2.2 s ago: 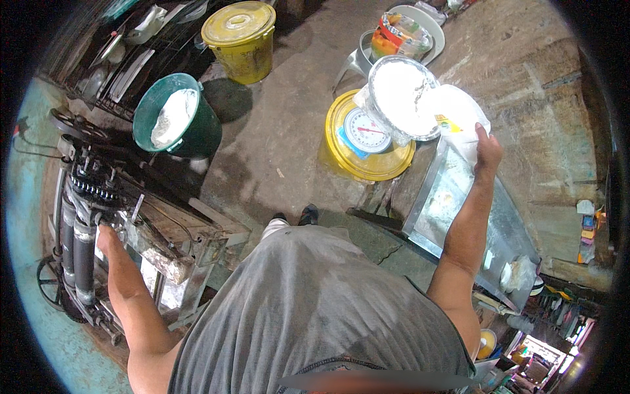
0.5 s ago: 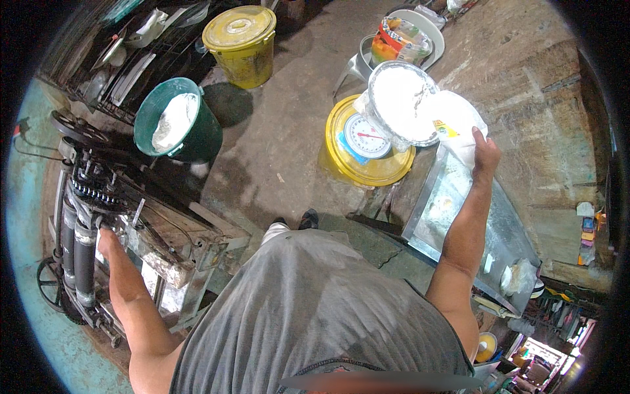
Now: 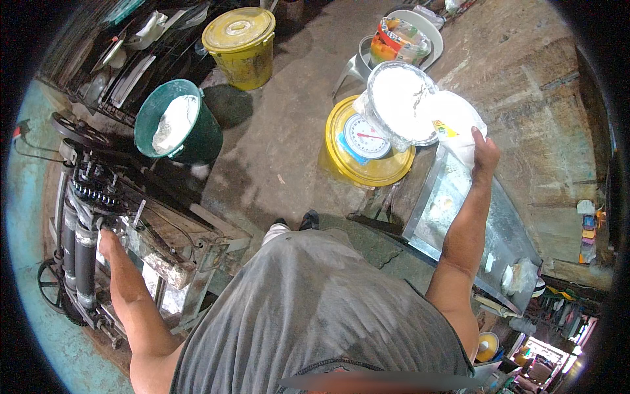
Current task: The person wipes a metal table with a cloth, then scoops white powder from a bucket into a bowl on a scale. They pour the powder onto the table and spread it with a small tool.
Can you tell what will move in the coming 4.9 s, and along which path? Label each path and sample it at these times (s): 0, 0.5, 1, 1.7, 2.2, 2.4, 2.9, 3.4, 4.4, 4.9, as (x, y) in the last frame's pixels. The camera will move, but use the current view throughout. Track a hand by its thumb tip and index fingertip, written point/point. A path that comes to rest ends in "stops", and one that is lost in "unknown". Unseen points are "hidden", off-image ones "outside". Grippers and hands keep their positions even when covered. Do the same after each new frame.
right hand: (474, 128)/(475, 136) (475, 130)/(475, 138) (476, 129)/(476, 135) (475, 130)/(474, 137) (467, 126)/(479, 133) (461, 121)/(477, 123) (463, 119)/(478, 121) (466, 116)/(482, 121) (464, 122)/(480, 125) (469, 122)/(483, 126)

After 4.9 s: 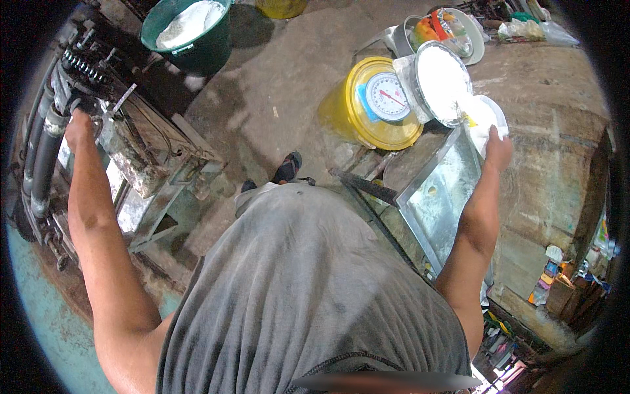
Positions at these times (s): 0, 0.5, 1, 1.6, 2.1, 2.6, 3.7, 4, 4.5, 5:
white plastic scoop with yellow label: (484, 121) (489, 123) (490, 122) (492, 125) (495, 127) (452, 28) (203, 30) (204, 35) stops
left hand: (77, 110)/(76, 127) (76, 110)/(75, 129) (75, 115)/(74, 133) (74, 114)/(75, 131) (79, 112)/(80, 127) (78, 118)/(78, 126) (86, 155)/(88, 157) (86, 177)/(89, 177) (86, 202)/(91, 204) (80, 207)/(85, 210)
right hand: (492, 127)/(501, 137) (495, 130)/(505, 141) (498, 131)/(506, 144) (499, 135)/(508, 148) (505, 147)/(501, 146) (477, 55)/(472, 54) (202, 22)/(207, 16) (230, 17)/(234, 16) outside outside/(300, 1)

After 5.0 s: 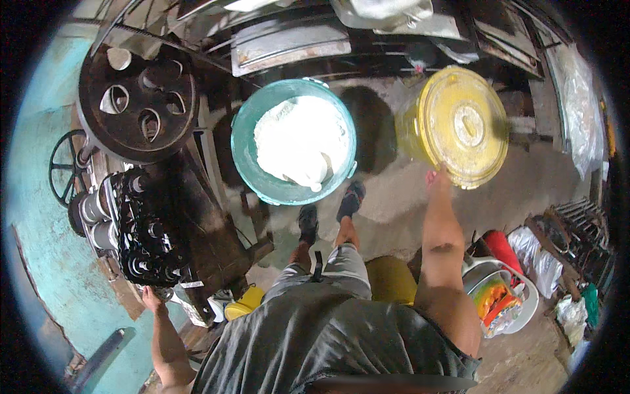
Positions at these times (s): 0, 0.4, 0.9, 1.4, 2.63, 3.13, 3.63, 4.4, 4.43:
green bucket lid: hidden outside outside outside (501, 187) (350, 155) (294, 141) (298, 156) (298, 156)
left hand: (147, 282)/(151, 279) (153, 279)/(159, 280) (157, 265)/(162, 264) (154, 266)/(160, 266) (153, 267)/(157, 265) (154, 271)/(160, 269) (155, 272)/(159, 269) (153, 255)/(152, 247) (151, 253)/(149, 246)
right hand: (442, 161)/(438, 168) (389, 137)/(388, 146) outside (540, 103)/(525, 77) (529, 216)/(534, 204) (395, 180)/(400, 177) (331, 176)/(346, 178) (358, 263)/(362, 263) (356, 265)/(359, 265)

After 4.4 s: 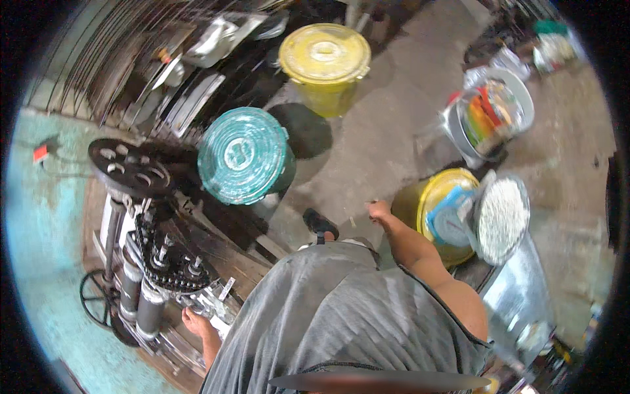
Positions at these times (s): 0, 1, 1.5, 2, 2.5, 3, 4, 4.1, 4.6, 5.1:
stainless steel bowl: (501, 219) (501, 219) (501, 218) (502, 223) (514, 299) (491, 306) (495, 293) (496, 289) (500, 284) (504, 289)
left hand: (187, 307)/(185, 307) (461, 219)/(449, 213) (467, 217)/(464, 216) (465, 229)/(465, 224) (481, 296)/(480, 295) (475, 298)/(471, 305) (490, 291)/(478, 281) (493, 289)/(481, 280) (501, 270)/(492, 258) (502, 263)/(488, 257)
right hand: (366, 205)/(369, 204) (411, 331)/(409, 333) (398, 342)/(400, 340) (463, 345)/(461, 343) (494, 323)/(507, 316) (483, 313)/(487, 308) (511, 288)/(500, 293) (511, 289)/(498, 293) (516, 295)/(504, 298) (520, 298)/(508, 303)

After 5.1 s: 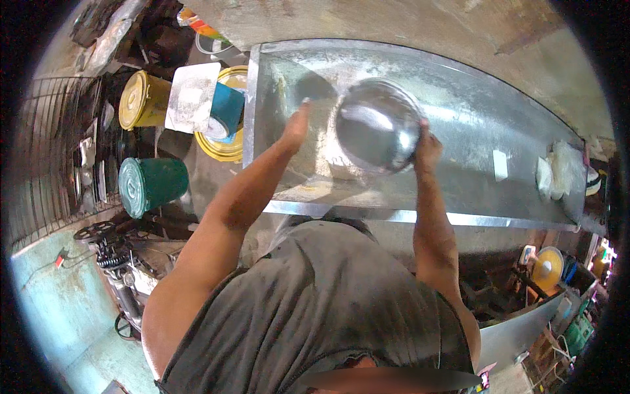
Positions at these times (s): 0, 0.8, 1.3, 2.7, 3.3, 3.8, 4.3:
stainless steel bowl: (379, 127) (282, 108) (193, 90) (183, 86) stops
left hand: (304, 102)/(304, 111) (276, 148)/(277, 131) (193, 118)/(198, 114) (250, 143)/(252, 143) (235, 179)/(238, 183) (237, 190)/(239, 191) (232, 190)/(236, 188)
right hand: (421, 120)/(414, 141) (308, 164)/(315, 143) (347, 180)/(365, 177) (354, 182)/(368, 184) (354, 164)/(367, 165) unknown

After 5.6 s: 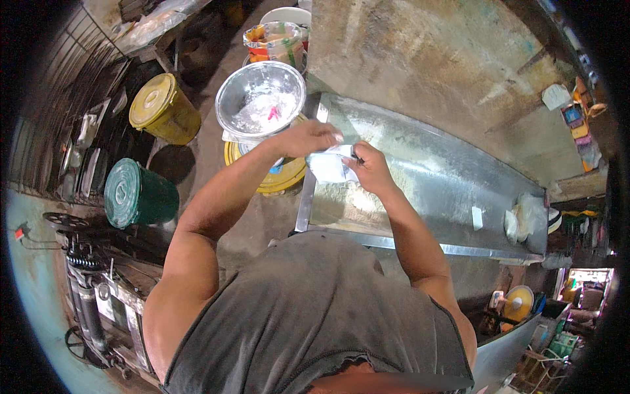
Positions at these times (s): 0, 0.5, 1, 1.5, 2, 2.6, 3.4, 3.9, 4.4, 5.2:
white and silver foil packet: (332, 164) (341, 183) (352, 190) (364, 176) (365, 174) (359, 183) (341, 200) (347, 183) (354, 166) (293, 120)
left hand: (331, 137)/(332, 130) (363, 166)/(367, 169) (374, 176)/(380, 170) (360, 164)/(358, 149) (369, 167)/(358, 160) (349, 165)/(349, 168) (331, 183)/(337, 180) (346, 173)/(347, 170) (340, 166)/(341, 161) (258, 118)/(287, 116)
right hand: (346, 161)/(352, 157) (364, 181)/(371, 178) (377, 195)/(381, 191) (390, 181)/(392, 179) (390, 180)/(392, 180) (388, 184)/(390, 183) (367, 199)/(368, 196) (363, 190)/(370, 184) (373, 165)/(371, 158) unknown

